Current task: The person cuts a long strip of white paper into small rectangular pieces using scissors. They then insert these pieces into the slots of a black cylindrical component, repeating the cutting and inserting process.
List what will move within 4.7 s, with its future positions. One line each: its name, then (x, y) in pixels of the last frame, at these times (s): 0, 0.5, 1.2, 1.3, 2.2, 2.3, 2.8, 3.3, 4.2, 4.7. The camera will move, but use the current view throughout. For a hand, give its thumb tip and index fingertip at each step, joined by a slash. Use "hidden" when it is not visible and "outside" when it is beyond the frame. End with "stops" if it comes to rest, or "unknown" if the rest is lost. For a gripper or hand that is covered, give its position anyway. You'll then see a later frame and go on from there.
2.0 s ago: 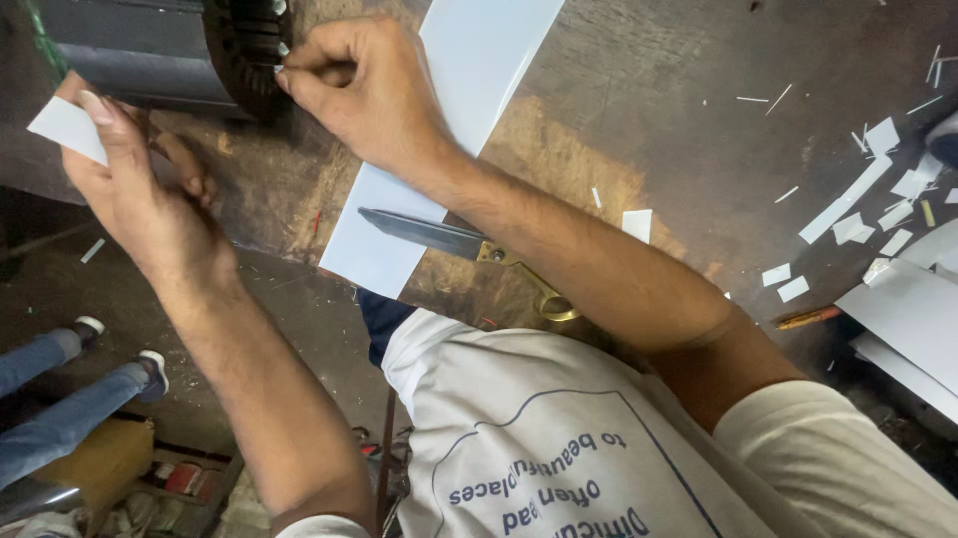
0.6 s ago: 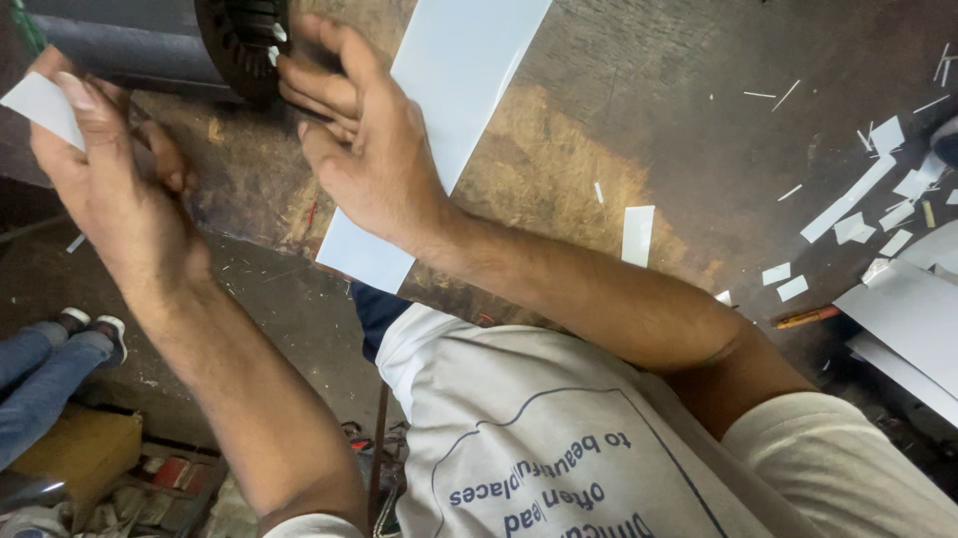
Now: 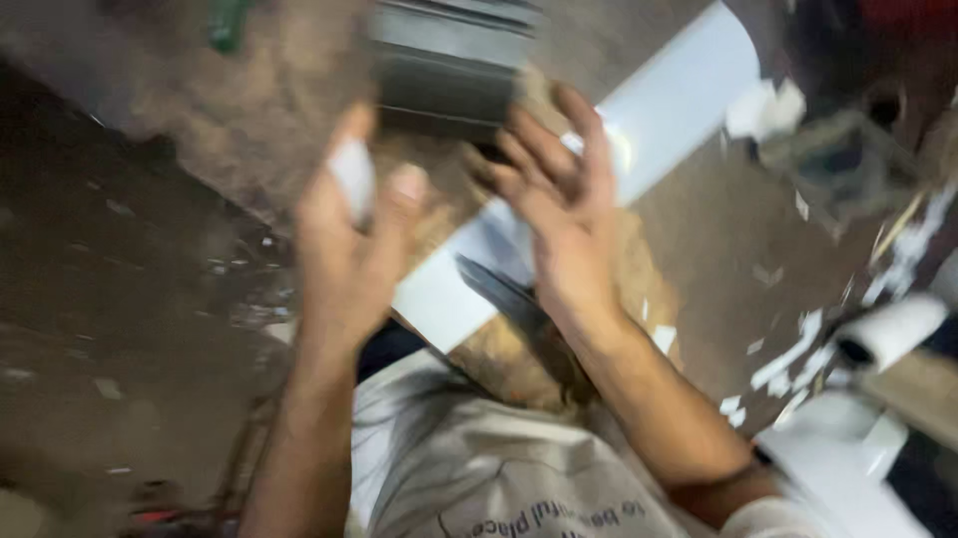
black cylindrical slotted stator: (452, 63) (461, 29) (475, 77) (475, 77) (475, 77) (475, 77) (475, 77) (475, 77) (475, 77) hidden
brass-handled scissors: (536, 329) (536, 329) (536, 329) (536, 329) (546, 383) (538, 386) (535, 376) (532, 377) (548, 391) (501, 413)
long white paper strip: (599, 167) (599, 167) (599, 167) (599, 167) (599, 167) (599, 167) (599, 167) (599, 167) (542, 226) (524, 244)
flat white paper template piece: (353, 176) (328, 166) (328, 313) (330, 351) (417, 404) (409, 401) (397, 375) (415, 383) (430, 363) (424, 370)
folded white paper slot liner: (413, 91) (362, 62) (404, 63) (404, 63) hidden hidden hidden hidden hidden hidden
left hand: (409, 180)/(367, 109) (353, 164)/(297, 65) (322, 317)/(343, 308) (328, 353)/(345, 345) (409, 415)/(417, 400) (403, 389)/(398, 372) (387, 362)/(387, 371) (406, 377)/(397, 365) (407, 359)/(397, 341) (402, 367)/(390, 356)
right hand: (521, 189)/(569, 101) (487, 190)/(546, 78) (554, 286)/(551, 252) (564, 327)/(563, 293) (570, 445)/(588, 459) (558, 441)/(572, 457) (544, 433)/(565, 445) (542, 433)/(562, 444) (582, 461)/(576, 456) (566, 511)/(538, 479)

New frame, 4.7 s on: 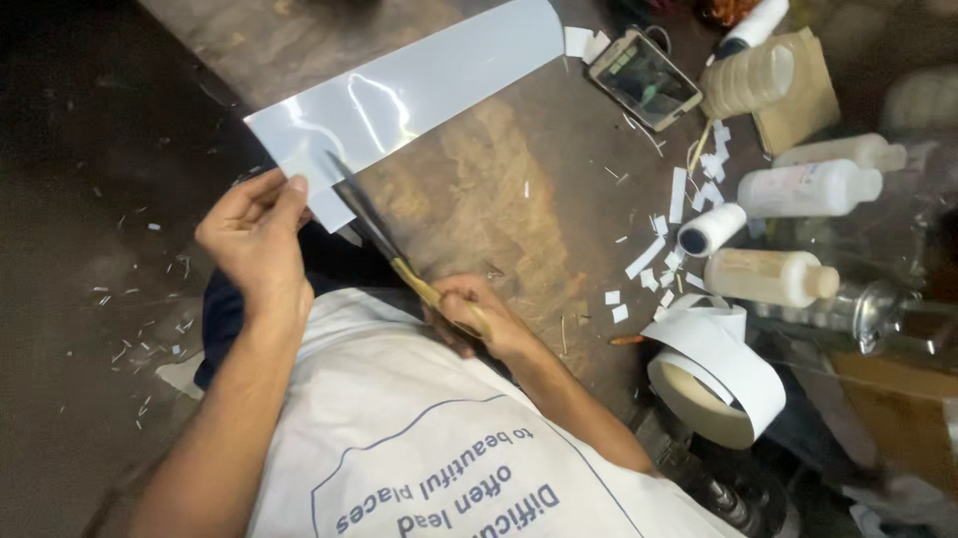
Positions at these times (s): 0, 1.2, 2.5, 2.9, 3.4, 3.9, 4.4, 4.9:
brass-handled scissors: (398, 262) (371, 250) (386, 256) (388, 258) (389, 253) (385, 243) (433, 226) (446, 227)
long white paper strip: (410, 93) (428, 106) (439, 108) (437, 106) (442, 103) (448, 103) (473, 94) (473, 94)
flat white paper template piece: (322, 194) (326, 215) (317, 187) (317, 187) (314, 178) (315, 177) (326, 180) (388, 197)
left hand: (301, 184)/(289, 173) (303, 201)/(295, 189) (291, 173)/(278, 153) (293, 175)/(278, 155) (289, 164)/(276, 145) (293, 164)/(279, 148) (311, 170)/(299, 148) (389, 176)/(388, 153)
right hand: (454, 301)/(436, 325) (388, 300)/(403, 317) (392, 303)/(417, 320) (387, 312)/(419, 320) (389, 300)/(418, 316) (380, 295)/(410, 306) (427, 273)/(444, 269) (454, 169)/(449, 159)

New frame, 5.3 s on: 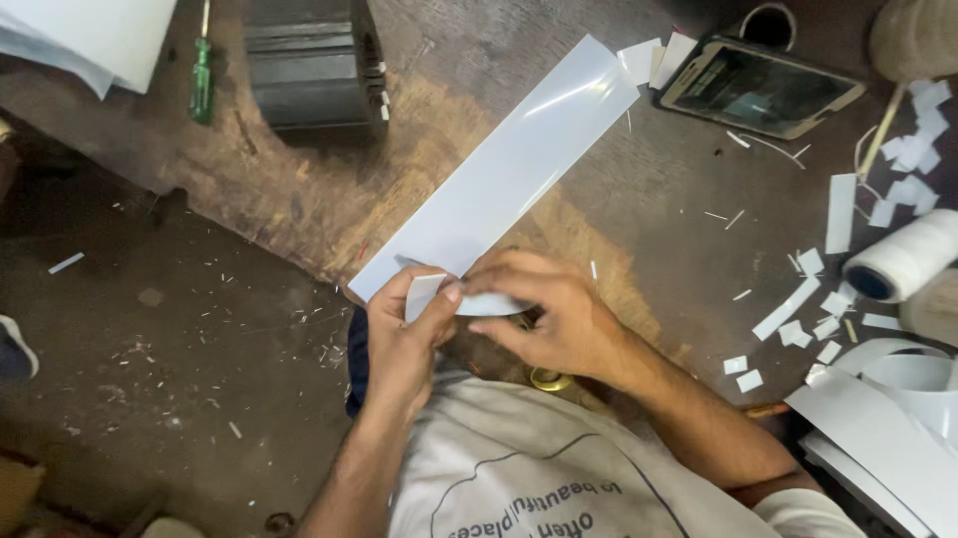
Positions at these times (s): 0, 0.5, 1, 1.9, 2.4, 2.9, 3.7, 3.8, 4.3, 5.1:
black cylindrical slotted stator: (314, 67) (314, 67) (314, 67) (314, 67) (314, 67) (301, 80) (376, 67) (383, 47) (404, 31) (360, 46)
flat white paper template piece: (425, 294) (424, 274) (307, 229) (288, 213) (281, 209) (279, 195) (272, 167) (286, 162) (301, 154) (290, 157)
folded white paper slot liner: (488, 303) (489, 266) (389, 107) (393, 108) (404, 110) (407, 105) (270, 91) (272, 96) (302, 97) (321, 99)
left hand: (455, 288)/(453, 285) (445, 265)/(442, 255) (321, 215)/(332, 219) (295, 206)/(313, 207) (287, 204)/(309, 208) (263, 179)/(267, 173) (287, 145)/(285, 143) (298, 148)/(286, 137) (314, 142)/(284, 132) (297, 133)/(283, 146)
right hand: (480, 321)/(468, 290) (466, 276)/(468, 267) (408, 101)/(409, 99) (416, 95)/(409, 95) (407, 103)/(408, 106) (404, 108)/(401, 102) (423, 115)/(444, 74) (431, 109)/(446, 44) (469, 81)/(479, 60) (459, 162)/(453, 99)

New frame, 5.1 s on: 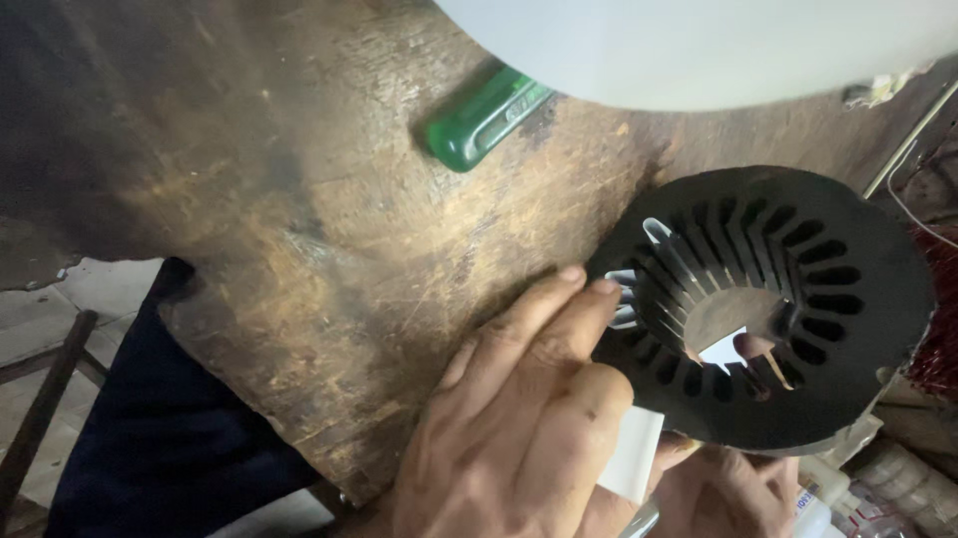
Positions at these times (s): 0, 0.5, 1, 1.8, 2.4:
flat white paper template piece: (632, 453) (638, 437) (625, 418) hidden hidden
folded white paper slot liner: (621, 282) (629, 278) (608, 295) (662, 313) (662, 313)
left hand: (698, 447)/(611, 403) (665, 441)/(612, 403) (675, 444)/(627, 372) outside/(173, 488) (229, 486)/(205, 441)
right hand: (662, 437)/(718, 382) (644, 476)/(731, 367) (650, 527)/(740, 350) (693, 390)/(736, 331) (721, 399)/(747, 342)

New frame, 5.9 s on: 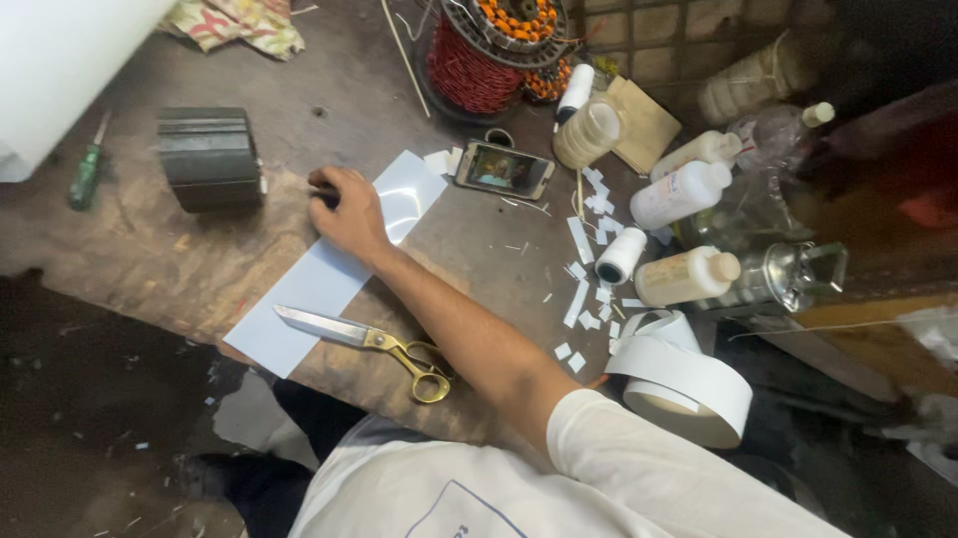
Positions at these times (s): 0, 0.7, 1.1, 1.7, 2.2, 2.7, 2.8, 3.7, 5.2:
brass-handled scissors: (371, 339) (374, 337) (386, 332) (394, 326) (396, 378) (398, 385) (397, 385) (361, 401) (362, 389)
long white paper strip: (338, 265) (338, 265) (338, 265) (338, 265) (338, 265) (338, 265) (338, 265) (323, 264) (290, 293)
flat white paper template piece: hidden (171, 513) (241, 422) (276, 406) (281, 426) (289, 387) (289, 388) (271, 376) (255, 365)
left hand: (133, 511)/(151, 482) (136, 535)/(167, 489) (240, 421)/(234, 400) (268, 402)/(267, 391) (273, 418)/(253, 395) (276, 388)/(264, 387) (276, 387)/(264, 385) (251, 377)/(238, 366) (233, 363)/(207, 352)
right hand: (318, 197)/(314, 176) (405, 375)/(400, 356) (427, 370)/(411, 350) (411, 362)/(429, 362) (412, 408)/(439, 413) (412, 419)/(439, 421) (412, 418)/(439, 420) (382, 427)/(399, 443) (370, 443)/(396, 438)

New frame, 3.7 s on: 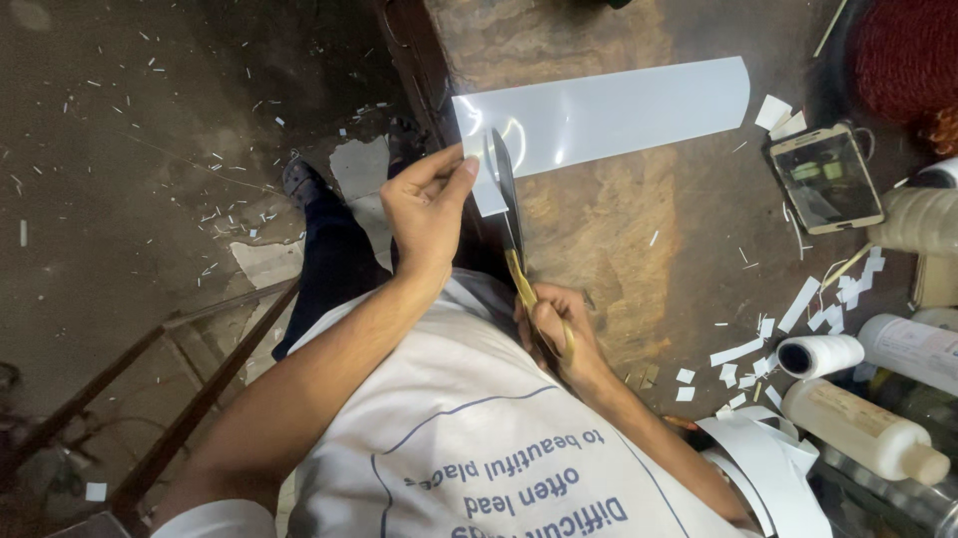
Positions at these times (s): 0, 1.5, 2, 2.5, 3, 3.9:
brass-handled scissors: (513, 260) (521, 250) (518, 238) (519, 236) (551, 239) (536, 267)
long white paper strip: (602, 117) (593, 124) (578, 129) (558, 123) (561, 132) (561, 132)
flat white paper template piece: (486, 176) (484, 155) (482, 157) (479, 155) (458, 174) (462, 186)
small white paper rectangle: hidden hidden hidden hidden (472, 167) (432, 186)
left hand: (474, 163)/(469, 142) (471, 137)/(461, 107) (472, 144)/(461, 117) (469, 142)/(459, 120) (458, 165)/(449, 132) (461, 180)/(448, 169)
right hand: (537, 304)/(521, 323) (503, 301)/(523, 317) (510, 287)/(516, 301) (493, 288)/(518, 305) (527, 288)/(550, 309) (526, 310)/(550, 333)

